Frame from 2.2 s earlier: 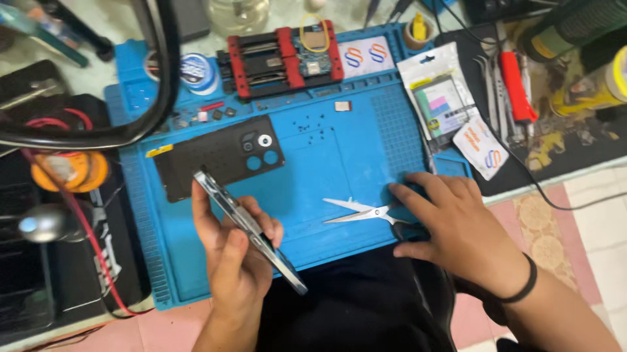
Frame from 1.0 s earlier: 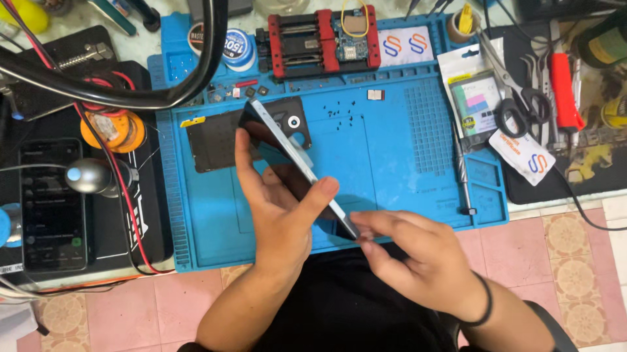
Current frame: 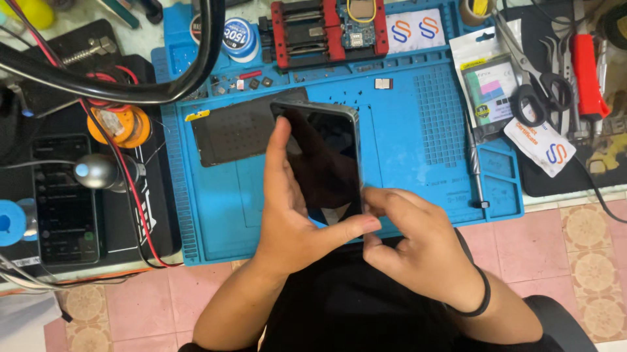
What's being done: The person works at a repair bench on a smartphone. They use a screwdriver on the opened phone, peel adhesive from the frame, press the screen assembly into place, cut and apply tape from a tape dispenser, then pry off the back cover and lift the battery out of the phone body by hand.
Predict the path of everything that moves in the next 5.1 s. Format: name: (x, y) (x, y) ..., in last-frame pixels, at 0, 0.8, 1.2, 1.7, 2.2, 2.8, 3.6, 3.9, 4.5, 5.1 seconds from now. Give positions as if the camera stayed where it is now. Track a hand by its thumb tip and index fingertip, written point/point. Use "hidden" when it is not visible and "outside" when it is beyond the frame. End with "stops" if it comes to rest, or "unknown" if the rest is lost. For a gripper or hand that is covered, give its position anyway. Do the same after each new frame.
opened smartphone: (323, 164) (328, 168) (334, 169) (340, 172) (358, 182) (356, 184) (352, 198) (351, 200) (355, 194) (357, 195)
left hand: (373, 225)/(282, 124) (364, 234)/(279, 124) (365, 230)/(286, 123) (359, 234)/(291, 127) (363, 231)/(312, 133) (348, 222)/(323, 136) (326, 229)/(342, 156) (319, 223)/(351, 162) (309, 191)/(318, 142) (295, 190)/(325, 149)
right hand: (370, 239)/(367, 202) (366, 226)/(375, 207) (369, 217)/(377, 203) (374, 214)/(392, 177) (394, 211)/(419, 146) (412, 192)/(419, 163) (424, 216)/(407, 190) (420, 220)/(406, 182) (418, 212)/(408, 183) (416, 223)/(396, 196)

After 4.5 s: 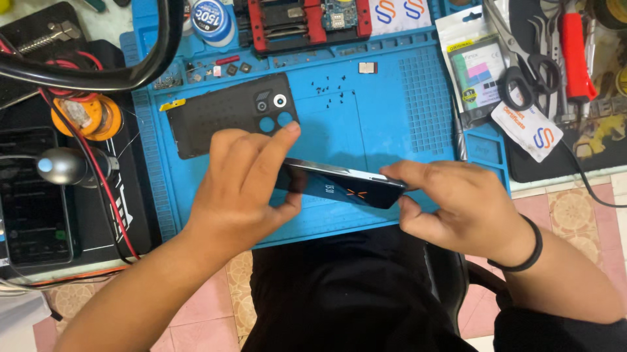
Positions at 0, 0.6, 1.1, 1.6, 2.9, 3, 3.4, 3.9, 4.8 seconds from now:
opened smartphone: (338, 183) (340, 184) (334, 164) (385, 152) (391, 167) (391, 167) (386, 165) (417, 158) (364, 165)
left hand: (293, 181)/(296, 129) (278, 181)/(304, 136) (288, 179)/(299, 134) (351, 209)/(349, 160) (354, 253)/(359, 215) (354, 251)/(356, 211) (353, 247)/(339, 195) (384, 260)/(362, 212) (350, 194)/(350, 158)
right hand: (403, 199)/(392, 170) (402, 211)/(380, 184) (409, 174)/(399, 133) (400, 184)/(382, 145) (385, 193)/(392, 126) (382, 195)/(392, 125) (379, 189)/(388, 128) (435, 194)/(393, 115) (397, 169)/(360, 157)

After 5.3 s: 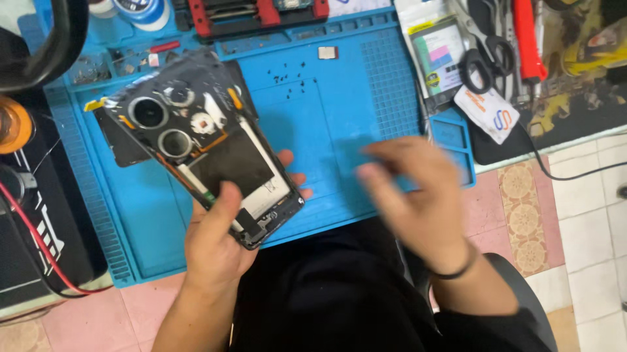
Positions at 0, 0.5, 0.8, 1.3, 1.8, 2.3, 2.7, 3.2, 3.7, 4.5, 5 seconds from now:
opened smartphone: (214, 154) (215, 147) (222, 148) (231, 143) (226, 146) (222, 146) (225, 147) (220, 146) (220, 144) (217, 146) (222, 150)
silver precision screwdriver: (426, 125) (427, 127) (432, 131) (336, 206) (326, 222) (317, 225) (319, 224) (321, 219) (324, 218) (327, 212) (424, 129)
left hand: (225, 185)/(257, 145) (190, 178)/(258, 144) (196, 178)/(263, 139) (222, 168)/(266, 137) (220, 169)/(263, 140) (213, 170)/(261, 140) (211, 172)/(265, 144) (213, 176)/(255, 144) (214, 174)/(251, 139) (215, 178)/(249, 139) (210, 173)/(255, 138)
right hand: (366, 166)/(375, 143) (432, 164)/(448, 150) (448, 153)/(455, 147) (365, 209)/(362, 192) (351, 221)/(347, 208) (340, 222)/(342, 212) (343, 218)/(349, 212) (335, 231)/(352, 216) (338, 237)/(340, 188) (340, 226)/(340, 196) (437, 148)/(439, 132)

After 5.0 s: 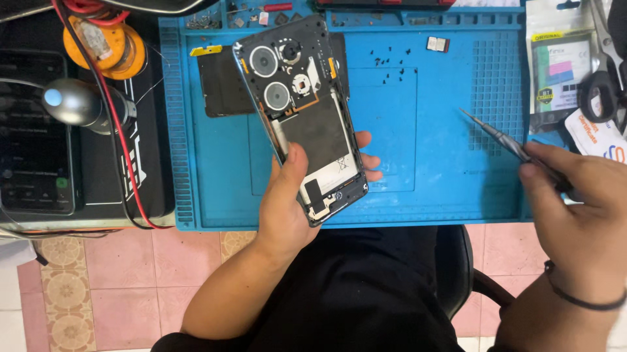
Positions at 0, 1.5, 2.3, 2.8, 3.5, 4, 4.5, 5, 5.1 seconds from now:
opened smartphone: (307, 123) (319, 126) (337, 124) (325, 126) (334, 131) (332, 131) (342, 141) (355, 142) (356, 140)
silver precision screwdriver: (515, 149) (500, 156) stops
left hand: (292, 143)/(339, 119) (313, 153)/(320, 120) (388, 167)/(297, 96) (390, 180)/(286, 100) (385, 194)/(296, 103) (367, 199)/(303, 103) (354, 208)/(323, 107) (350, 197)/(341, 110) (350, 194)/(342, 110)
right hand: (523, 172)/(530, 155) (361, 213)/(364, 203) (385, 202)/(399, 196) (387, 201)/(392, 193) (393, 204)/(400, 194) (375, 216)/(403, 182) (376, 228)/(379, 194) (395, 233)/(400, 197) (397, 235)/(402, 197)

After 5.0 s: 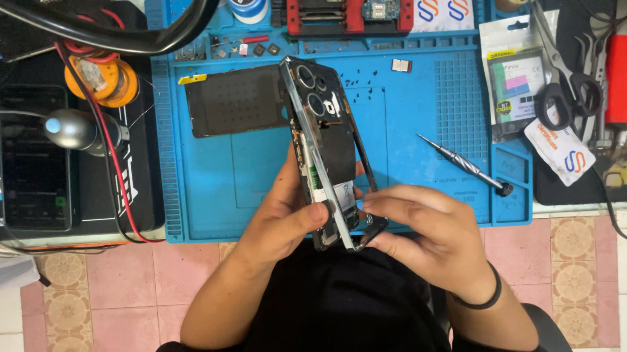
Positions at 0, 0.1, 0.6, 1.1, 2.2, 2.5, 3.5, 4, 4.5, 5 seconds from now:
opened smartphone: (329, 156) (330, 155) (329, 148) (330, 145) (342, 171) (362, 176) (365, 184) (362, 182) (364, 183) (368, 182)
left hand: (324, 208)/(317, 128) (324, 204)/(318, 127) (328, 204)/(324, 129) (331, 202)/(331, 138) (329, 206)/(342, 164) (353, 215)/(356, 183) (368, 258)/(330, 169) (362, 244)/(319, 161) (380, 245)/(309, 151) (377, 237)/(311, 152)
right hand: (370, 241)/(372, 207) (372, 242)/(374, 206) (358, 241)/(365, 202) (357, 235)/(364, 201) (380, 202)/(383, 160) (377, 202)/(379, 166) (373, 211)/(402, 183) (381, 211)/(401, 176) (399, 212)/(407, 178) (402, 204)/(411, 178)

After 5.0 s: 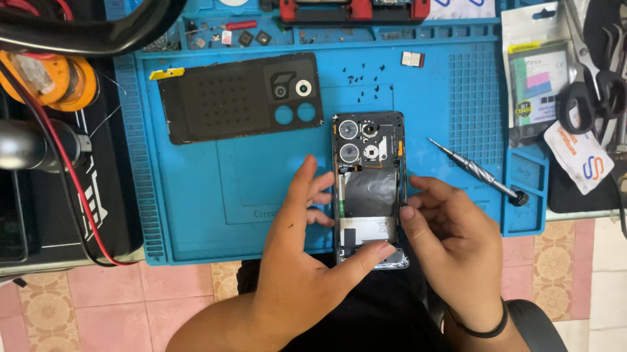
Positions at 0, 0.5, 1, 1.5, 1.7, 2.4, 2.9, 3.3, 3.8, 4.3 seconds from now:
left hand: (383, 253)/(308, 159) (349, 230)/(313, 160) (349, 230)/(324, 162) (353, 231)/(330, 164) (353, 230)/(327, 163) (355, 235)/(326, 168) (402, 272)/(321, 168) (427, 269)/(336, 181) (410, 267)/(345, 190) (353, 193)/(338, 151)
right hand: (405, 211)/(415, 182) (397, 204)/(401, 180) (371, 184)/(364, 161) (373, 197)/(365, 173) (383, 189)/(380, 168) (419, 198)/(431, 158) (428, 197)/(428, 166) (424, 194)/(424, 164) (395, 224)/(394, 174) (397, 176)/(409, 171)

